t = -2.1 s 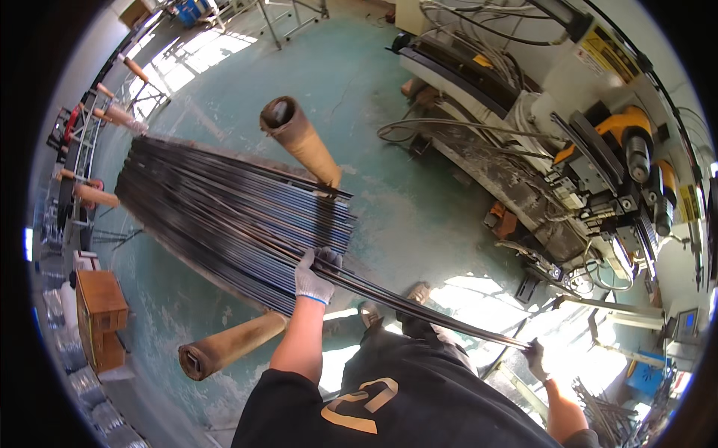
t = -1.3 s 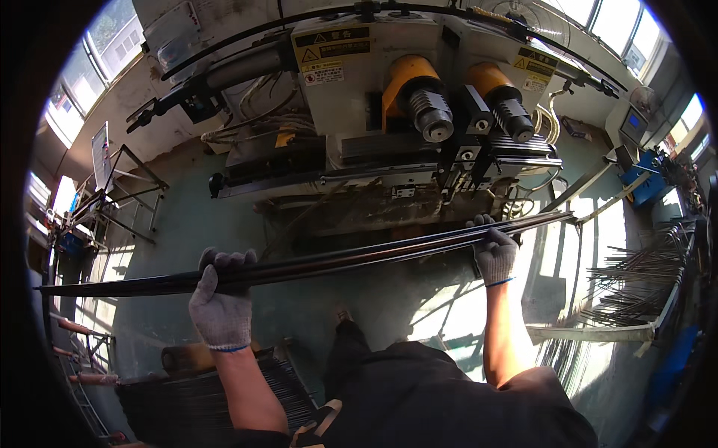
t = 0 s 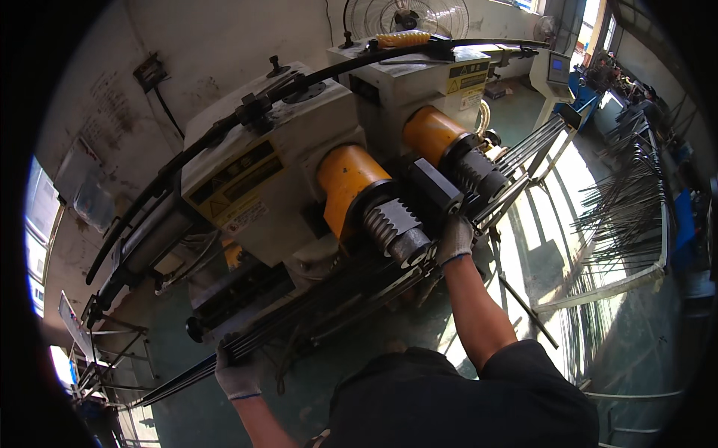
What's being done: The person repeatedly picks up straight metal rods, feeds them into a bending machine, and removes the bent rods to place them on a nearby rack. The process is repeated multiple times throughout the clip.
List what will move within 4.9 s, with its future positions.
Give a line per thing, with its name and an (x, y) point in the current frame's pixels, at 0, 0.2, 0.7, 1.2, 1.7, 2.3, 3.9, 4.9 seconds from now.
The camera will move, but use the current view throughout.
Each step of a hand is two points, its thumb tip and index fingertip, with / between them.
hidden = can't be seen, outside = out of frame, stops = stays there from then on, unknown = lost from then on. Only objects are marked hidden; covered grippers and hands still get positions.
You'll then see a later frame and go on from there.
bundle of dark metal rods: (381, 272) (385, 274) (376, 275) (329, 293) (276, 323) (268, 326) (395, 306) (378, 254)
left hand: (219, 344)/(224, 335) (224, 339)/(231, 330) (237, 335)/(246, 323) (244, 334)/(250, 322) (160, 385)/(162, 377) (155, 388)/(158, 378) (313, 359)/(306, 345) (245, 354)/(253, 346)
right hand: (445, 221)/(443, 217) (444, 223)/(441, 219) (473, 232)/(462, 227) (445, 283)/(441, 283) (408, 342)/(407, 346) (399, 342)/(399, 346) (446, 303)/(449, 299) (464, 254)/(464, 251)

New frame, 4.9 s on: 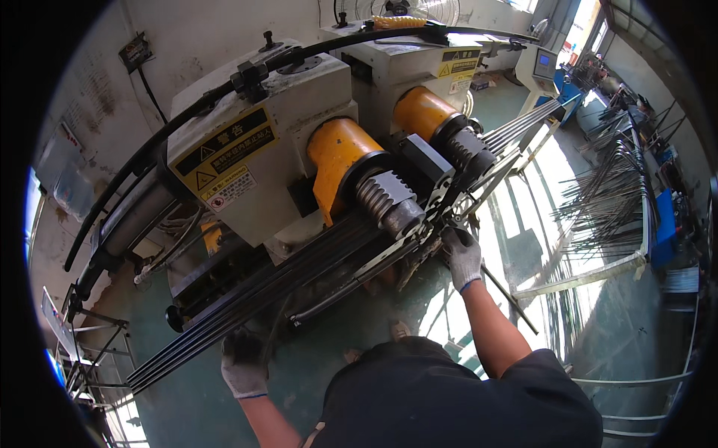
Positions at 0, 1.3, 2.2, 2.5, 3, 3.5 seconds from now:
bundle of dark metal rods: (365, 233) (438, 207) (441, 207) (442, 204) (437, 204) (436, 207)
left hand: (229, 340)/(238, 331) (199, 61)/(186, 40) (355, 24)/(346, 2) (354, 23)/(344, 1) (353, 22)/(342, 3) (359, 60)/(350, 34)
right hand: (451, 233)/(450, 231) (425, 171)/(420, 170) (428, 172)/(419, 166) (428, 170)/(419, 164) (422, 174)/(415, 166) (413, 187)/(408, 180)

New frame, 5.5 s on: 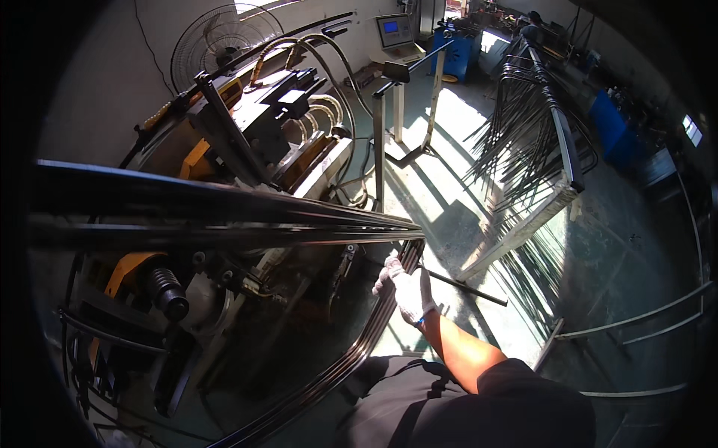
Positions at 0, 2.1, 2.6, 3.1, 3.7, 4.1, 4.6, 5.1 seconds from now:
right hand: (391, 255)/(387, 267) outside outside outside outside (387, 413)/(381, 397) (397, 409)/(397, 407) (344, 300)/(335, 291)

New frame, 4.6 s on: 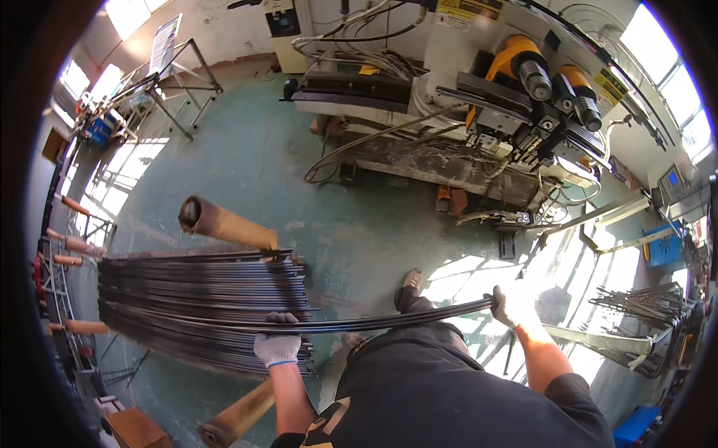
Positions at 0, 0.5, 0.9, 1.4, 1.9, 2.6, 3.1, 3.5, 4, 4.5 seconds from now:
bundle of dark metal rods: (359, 324) (427, 181) (479, 126) (490, 104) (493, 107) (498, 107) (486, 112) (447, 85) (403, 93) (401, 86)
left hand: (261, 323)/(263, 316) (258, 118)/(268, 111) (274, 61)/(284, 51) (341, 73)/(348, 70) (352, 58)/(365, 57) (376, 60)/(387, 61) (391, 64)/(400, 65) (367, 62)/(377, 62) (247, 69)/(249, 66) (246, 64)/(249, 62)
right hand: (498, 298)/(501, 297) (561, 222)/(558, 214) (573, 180)/(568, 177) (568, 129)/(562, 125) (555, 131)/(548, 130) (555, 131)/(551, 133) (532, 171)/(528, 173) (504, 175)/(502, 176) (467, 193)/(463, 197) (461, 198)/(459, 202)

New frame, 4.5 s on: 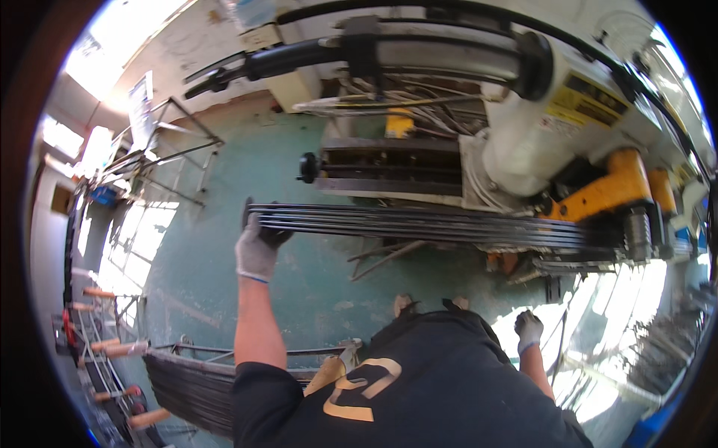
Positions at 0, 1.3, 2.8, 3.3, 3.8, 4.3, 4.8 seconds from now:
bundle of dark metal rods: (482, 227) (542, 264) (653, 260) (649, 264) (648, 258) stops
left hand: (252, 214)/(253, 196) (425, 244)/(430, 242) (651, 61)/(598, 16) unknown
right hand: (526, 310)/(524, 315) (539, 296)/(535, 301) (641, 230)/(637, 224) stops

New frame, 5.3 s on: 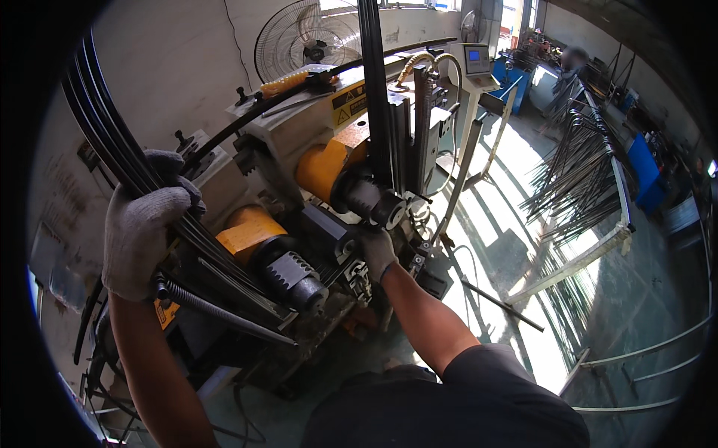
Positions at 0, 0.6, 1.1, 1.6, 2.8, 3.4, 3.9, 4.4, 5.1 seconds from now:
bundle of dark metal rods: (339, 272) (342, 268) (345, 265) (353, 266) (613, 274) (604, 173) hidden hidden hidden
left hand: (179, 192)/(177, 160) (180, 208)/(178, 176) (179, 216)/(172, 190) (172, 233)/(166, 206) (430, 420)/(435, 412) (533, 333)/(523, 329) outside unknown
right hand: (350, 233)/(343, 229) (350, 230)/(346, 231) (348, 232)/(344, 226) (352, 231)/(347, 226) (607, 255)/(605, 253) (618, 177)/(617, 175) (558, 310)/(560, 306) outside outside

